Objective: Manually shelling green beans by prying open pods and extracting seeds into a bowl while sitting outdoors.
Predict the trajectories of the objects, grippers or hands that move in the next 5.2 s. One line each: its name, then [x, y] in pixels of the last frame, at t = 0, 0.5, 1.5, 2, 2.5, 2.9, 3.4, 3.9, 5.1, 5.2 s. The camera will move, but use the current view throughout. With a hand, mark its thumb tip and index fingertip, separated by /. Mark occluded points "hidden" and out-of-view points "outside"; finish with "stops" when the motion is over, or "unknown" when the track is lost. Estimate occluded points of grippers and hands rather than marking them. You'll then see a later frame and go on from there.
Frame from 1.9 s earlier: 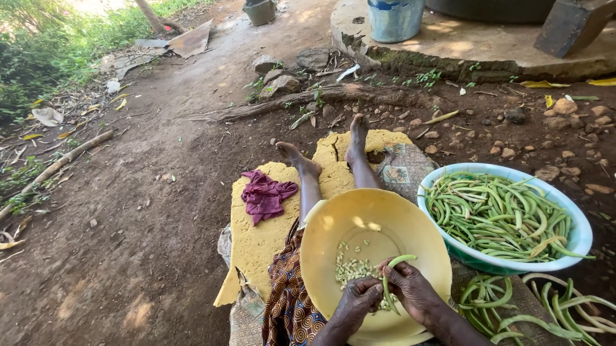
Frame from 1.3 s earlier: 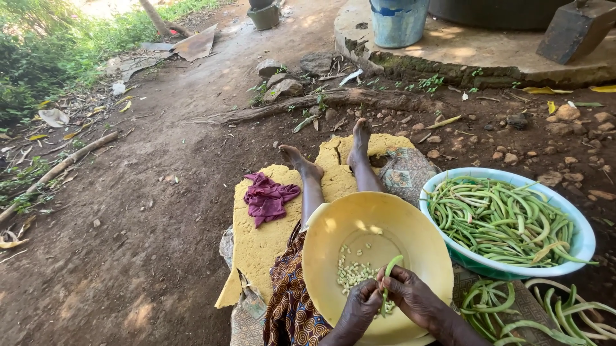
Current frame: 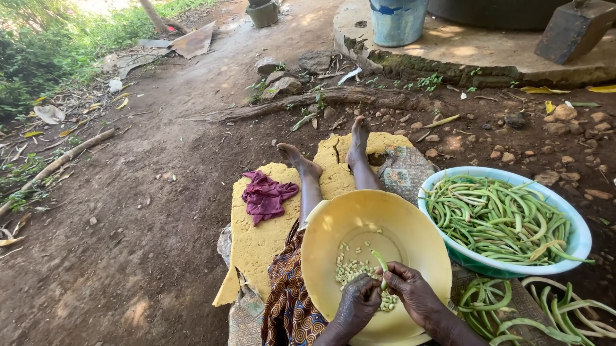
green bean pod: [384, 272] [386, 271] [373, 277] [375, 285] [380, 287] [380, 281] [379, 289] [378, 275] [415, 282] [419, 280]
left hand: [378, 291]/[381, 290] [378, 287]/[375, 286] [371, 276]/[370, 282] [374, 281]/[375, 284] [375, 289]/[381, 291] [377, 289]/[382, 292] [374, 294]/[375, 291] [379, 280]/[379, 278] [326, 272]/[298, 247] [323, 283]/[305, 253]
right hand: [385, 277]/[378, 272] [379, 279]/[375, 280] [387, 286]/[362, 260] [375, 278]/[371, 265] [379, 279]/[379, 273] [381, 282]/[374, 268] [390, 270]/[386, 265] [382, 280]/[389, 288] [408, 264]/[404, 272] [416, 261]/[409, 268]

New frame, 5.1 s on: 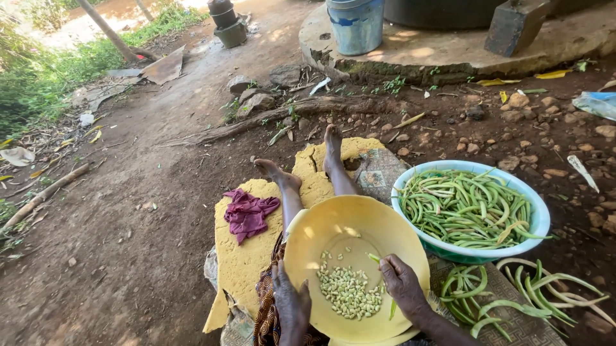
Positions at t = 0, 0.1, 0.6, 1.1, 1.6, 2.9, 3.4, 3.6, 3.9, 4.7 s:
yellow plastic bowl: [356, 269] [357, 269] [352, 272] [356, 264] [340, 249] hidden [339, 272] [343, 270] [353, 269] [353, 269]
handful of green bean pods: hidden hidden hidden hidden hidden [419, 207] [425, 191] [466, 173] [485, 168] [366, 271]
left hand: [307, 284]/[277, 262] [304, 295]/[284, 267] [295, 312]/[281, 277] [299, 310]/[288, 277] [283, 296]/[268, 266] unknown
right hand: [382, 264]/[379, 273] [388, 260]/[382, 268] [466, 286]/[465, 270] [421, 288]/[418, 264] [407, 269]/[403, 243] [398, 222]/[409, 205] [426, 201]/[436, 193] [455, 182]/[468, 173] [468, 179]/[490, 157] [376, 277]/[375, 269]

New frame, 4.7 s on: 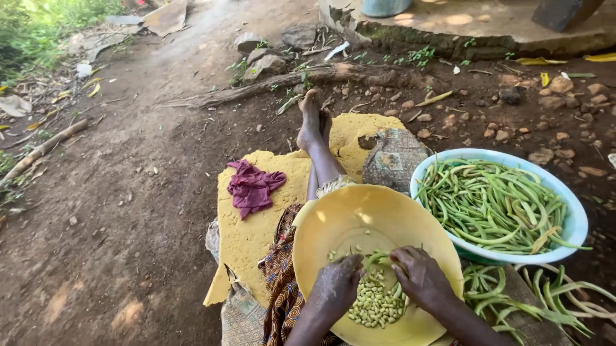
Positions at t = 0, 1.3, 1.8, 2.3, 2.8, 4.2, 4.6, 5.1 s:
handful of green bean pods: [383, 262] [372, 254] stops
green bean pod: hidden [387, 254] [386, 255] [390, 259] [386, 257] [375, 258] [381, 260] [377, 269]
left hand: [359, 270]/[361, 258] [384, 276]/[388, 275] [379, 279]/[379, 283] [384, 276]/[385, 275] [379, 274]/[379, 273] [371, 269]/[371, 265] [373, 274]/[376, 273] [386, 276]/[380, 275]
right hand: [394, 269]/[392, 259] [387, 262]/[382, 255] [384, 267]/[380, 264] [388, 267]/[393, 266] [384, 267]/[380, 265] [377, 278]/[374, 278] [380, 270]/[377, 266] [385, 270]/[379, 269]

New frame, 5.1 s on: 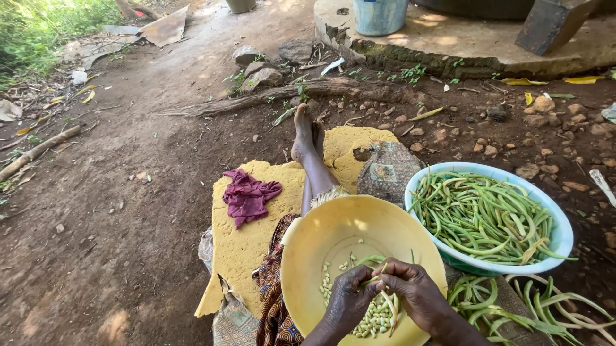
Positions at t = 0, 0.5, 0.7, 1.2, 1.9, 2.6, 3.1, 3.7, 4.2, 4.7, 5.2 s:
green bean pod: [375, 278] [380, 275] [376, 280] [412, 275] [408, 293] [400, 298] [399, 297] [398, 297] [400, 289] [400, 302] [402, 299]
pale yellowish bean pod: [393, 311] [393, 311] [393, 311] [393, 311] [382, 268] [379, 278] [380, 276] [378, 272] [375, 272] [371, 278] [377, 275]
left hand: [384, 285]/[378, 284] [364, 282]/[374, 279] [363, 282]/[369, 283] [358, 281]/[367, 276] [374, 280]/[376, 282] [381, 288]/[385, 295] [379, 289]/[381, 294] [370, 277]/[372, 285] [379, 280]/[379, 282] [368, 275]/[371, 277] [371, 280]/[375, 277]
right hand: [382, 280]/[376, 279] [394, 266]/[390, 267] [389, 268]/[384, 271] [415, 249]/[410, 253] [387, 269]/[382, 268] [387, 275]/[385, 280] [387, 270]/[385, 277] [380, 280]/[376, 276] [380, 288]/[368, 261] [381, 281]/[365, 262] [381, 276]/[380, 277]

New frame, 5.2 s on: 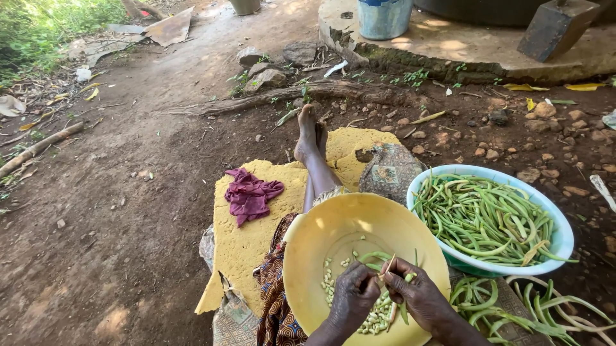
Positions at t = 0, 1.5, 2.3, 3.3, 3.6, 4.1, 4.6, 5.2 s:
green bean pod: [405, 300] [416, 292] [406, 301] [402, 298] [399, 280] [398, 302] [398, 282] [398, 288]
pale yellowish bean pod: [385, 276] [424, 256] [402, 268] [405, 267] hidden hidden hidden hidden
green bean pod: hidden [378, 276] [387, 275] [387, 265] [380, 272] [381, 271] [378, 276] [387, 277]
left hand: [375, 281]/[379, 278] [382, 291]/[381, 294] [379, 287]/[381, 291] [378, 277]/[379, 278] [373, 281]/[381, 279] [362, 282]/[375, 276] [381, 278]/[380, 278] [378, 281]/[380, 284]
right hand: [385, 277]/[383, 277] [410, 252]/[405, 256] [388, 270]/[386, 274] [389, 272]/[382, 264] [380, 282]/[373, 277] [386, 275]/[376, 272] [382, 282]/[382, 282] [386, 281]/[388, 280]

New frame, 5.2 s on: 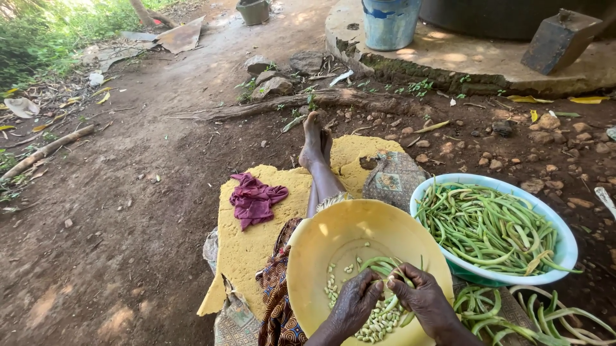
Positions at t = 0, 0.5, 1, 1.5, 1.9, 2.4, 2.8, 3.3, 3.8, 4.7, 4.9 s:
green bean pod: [400, 291] [412, 301] [408, 300] [406, 309] [404, 313] [401, 315] [397, 310] [399, 310] [400, 312] [394, 317] [391, 314]
green bean pod: [390, 281] [413, 264] [415, 258] [403, 268] [399, 268] [396, 268] [400, 270] [399, 275] [399, 272] [392, 277] [391, 276]
long green bean pod: hidden hidden [384, 281] [391, 276] [391, 270] [389, 268] [392, 258] [390, 255] [391, 263] [365, 261] [361, 276]
left hand: [381, 284]/[382, 287] [385, 299]/[377, 301] [377, 297]/[374, 299] [382, 293]/[382, 292] [380, 291]/[384, 291] [379, 291]/[377, 295] [375, 283]/[377, 288] [381, 278]/[380, 284] [378, 283]/[380, 286] [378, 282]/[379, 281] [375, 283]/[377, 279]
right hand: [388, 285]/[390, 283] [404, 265]/[410, 277] [407, 261]/[401, 268] [393, 272]/[389, 270] [389, 274]/[389, 267] [388, 276]/[379, 272] [383, 283]/[379, 274] [382, 281]/[379, 276] [390, 278]/[384, 262] [385, 284]/[377, 281] [386, 283]/[379, 279]

